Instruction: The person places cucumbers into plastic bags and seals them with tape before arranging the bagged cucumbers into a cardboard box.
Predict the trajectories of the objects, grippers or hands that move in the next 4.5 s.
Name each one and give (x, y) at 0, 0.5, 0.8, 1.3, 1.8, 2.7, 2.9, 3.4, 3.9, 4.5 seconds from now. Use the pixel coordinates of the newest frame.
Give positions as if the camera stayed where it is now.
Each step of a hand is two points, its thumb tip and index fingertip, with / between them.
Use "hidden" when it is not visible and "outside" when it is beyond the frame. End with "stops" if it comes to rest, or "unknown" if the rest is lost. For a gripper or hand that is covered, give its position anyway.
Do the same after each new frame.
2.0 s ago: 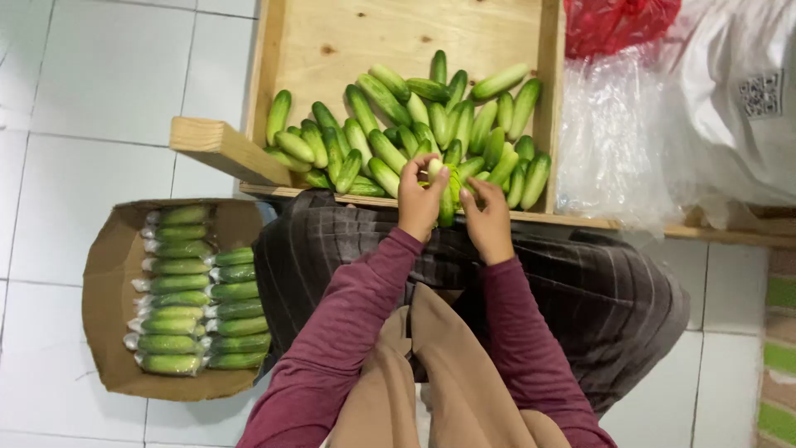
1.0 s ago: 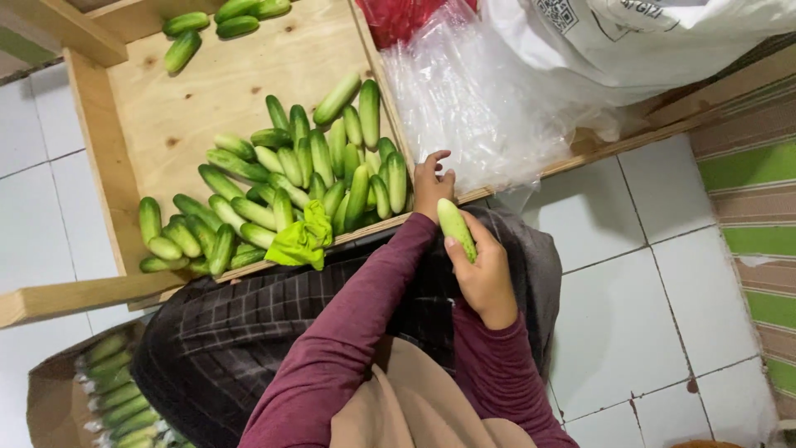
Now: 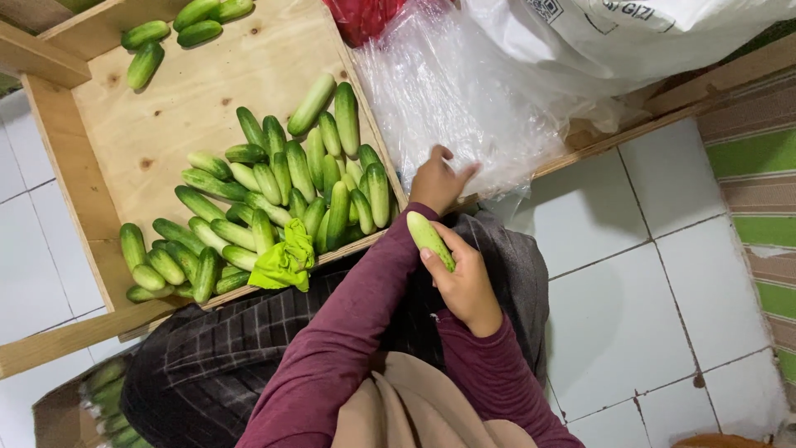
pale green cucumber: (430, 241) (429, 241) (428, 240) (429, 238) (391, 295) (290, 313) (266, 334) (236, 380) (230, 347) (200, 375)
small clear plastic bag: hidden hidden (433, 151) (404, 172) (300, 318) (267, 294) (265, 303) (273, 312) (234, 353) (213, 379)
left hand: (478, 168)/(451, 161) (445, 167)/(451, 142) (434, 160)/(435, 140) (392, 153)/(399, 146) (292, 327)/(290, 323) (268, 303)/(262, 304) (274, 317)/(255, 308) (282, 322)/(265, 308) (275, 345)/(257, 316) (226, 375)/(224, 364)
right hand: (426, 250)/(426, 223) (423, 248)/(425, 221) (423, 247)/(424, 219) (422, 248)/(425, 219) (356, 314)/(372, 283) (291, 337)/(285, 274) (278, 355)/(261, 305) (238, 391)/(239, 369) (195, 379)/(179, 354) (201, 385)/(208, 381)

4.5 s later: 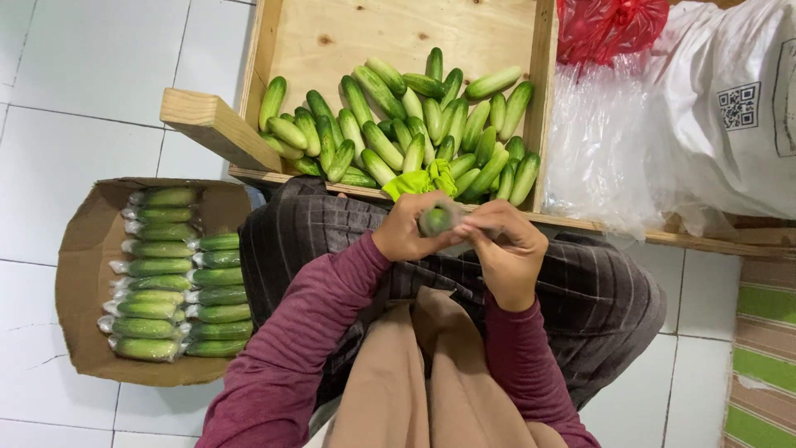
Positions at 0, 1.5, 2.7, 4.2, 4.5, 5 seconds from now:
pale green cucumber: (435, 220) (423, 195) (435, 202) (422, 193) stops
small clear plastic bag: (458, 227) (458, 150) (486, 165) (433, 141) (436, 145) (424, 140)
left hand: (471, 229)/(462, 221) (456, 193)/(444, 193) (466, 206)/(455, 204) (457, 185)/(450, 194) (445, 188)/(445, 181) (430, 172)/(429, 175)
right hand: (453, 224)/(463, 224) (450, 205)/(455, 185) (490, 187)/(498, 189) (427, 215)/(435, 193) (435, 210)/(440, 199) (451, 203)/(448, 189)

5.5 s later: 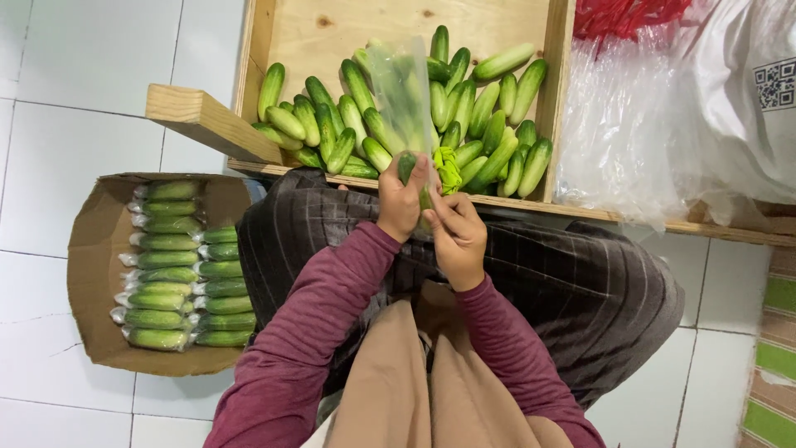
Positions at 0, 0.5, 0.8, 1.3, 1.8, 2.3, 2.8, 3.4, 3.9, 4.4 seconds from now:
pale green cucumber: (414, 183) (403, 180) (398, 179) (392, 175) (416, 179) (414, 184) (424, 181) (421, 189) (417, 218) (430, 233)
small clear plastic bag: (408, 124) (389, 122) (382, 126) (367, 123) (412, 125) (415, 130) (422, 133) (409, 135) (424, 177) (459, 206)
left hand: (432, 152)/(437, 166) (403, 144)/(410, 156) (397, 139)/(405, 151) (382, 133)/(392, 145) (427, 150)/(428, 167) (406, 169)/(428, 155) (425, 165)/(429, 151) (441, 163)/(429, 145) (397, 159)/(448, 150) (461, 186)/(472, 166)
right hand: (426, 209)/(433, 188) (424, 215)/(436, 190) (427, 212)/(430, 199) (422, 216)/(426, 205) (428, 210)/(432, 192) (421, 215)/(425, 196) (427, 212)/(439, 186) (427, 216)/(428, 197) (458, 198)/(455, 181) (457, 191)/(459, 205)

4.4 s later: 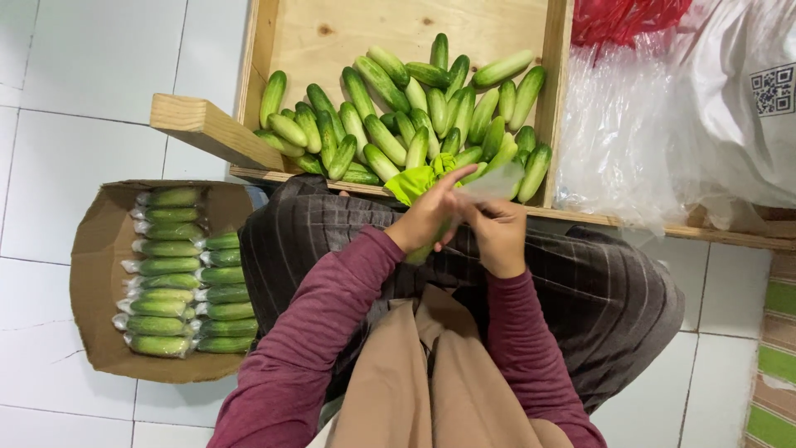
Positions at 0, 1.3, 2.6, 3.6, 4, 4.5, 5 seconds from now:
pale green cucumber: (429, 236) (431, 233) (454, 220) (451, 194) (453, 198) (438, 204) (460, 229)
small clear plastic bag: (458, 209) (472, 208) (453, 217) (448, 190) (451, 193) (442, 197) (461, 223)
left hand: (459, 189)/(471, 170) (475, 214)/(474, 225) (438, 174)/(436, 170) (434, 172)/(432, 168) (445, 182)/(446, 177) (447, 183)/(448, 178) (470, 198)/(468, 190)
right hand: (455, 195)/(457, 209) (513, 187)/(506, 176) (437, 196)/(442, 197) (431, 203)/(431, 201) (450, 192)/(442, 196) (450, 193)/(450, 196) (476, 194)/(477, 197)

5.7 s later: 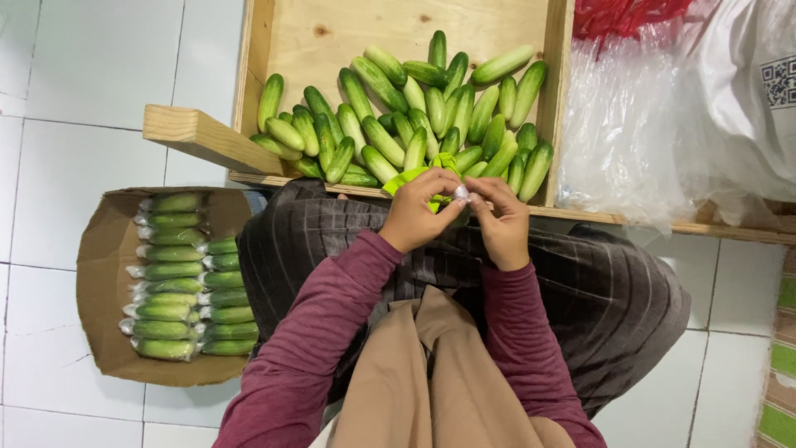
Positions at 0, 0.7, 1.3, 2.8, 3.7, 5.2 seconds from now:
pale green cucumber: (455, 217) (457, 231) (450, 228) (444, 199) (177, 252) (240, 216)
small clear plastic bag: (458, 209) (457, 225) (453, 223) (441, 193) (171, 249) (236, 216)
left hand: (466, 199)/(464, 195) (458, 199)/(456, 192) (457, 194)/(463, 188) (441, 169)/(415, 145) (195, 233)/(199, 229) (268, 270)/(250, 248)
right hand: (468, 195)/(467, 180) (465, 194)/(464, 195) (465, 193)/(465, 187) (462, 198)/(455, 189) (187, 276)/(194, 251) (254, 232)/(261, 228)

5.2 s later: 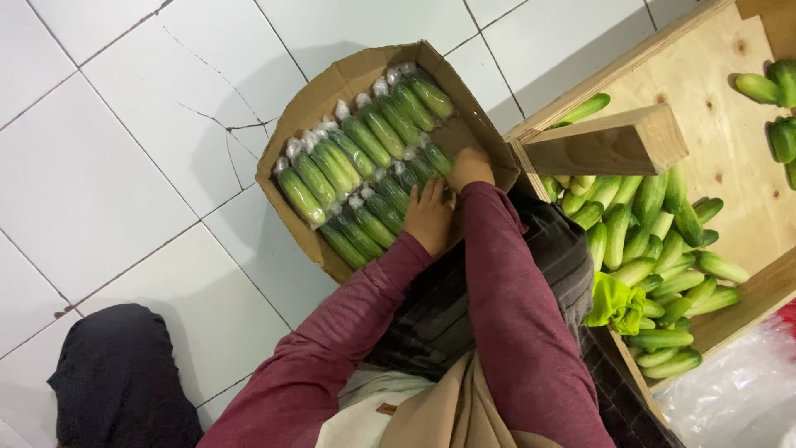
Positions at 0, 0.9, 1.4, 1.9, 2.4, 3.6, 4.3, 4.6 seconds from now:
pale green cucumber: (455, 152) (456, 175) stops
small clear plastic bag: (453, 148) (453, 171) stops
lime green cloth: (614, 304) (614, 304) (637, 315) (605, 301) (611, 299) (588, 287) (601, 304) (694, 364)
green cucumber with dark tip: (607, 179) (607, 179) (607, 179) (607, 179) (607, 179) (597, 174) (785, 372) (732, 388)
left hand: (450, 228)/(455, 196) (538, 226)/(538, 196) (675, 347)/(665, 323) (621, 308)/(632, 301) (671, 309)/(660, 308) (606, 175)/(604, 165) (780, 354)/(773, 329) (727, 383)/(713, 353)
right hand: (452, 176)/(456, 176) (579, 240)/(590, 216) (657, 347)/(662, 337) (617, 338)/(641, 327) (615, 327)/(644, 317) (622, 320)/(631, 311) (639, 339)/(643, 332) (721, 408)/(745, 394)

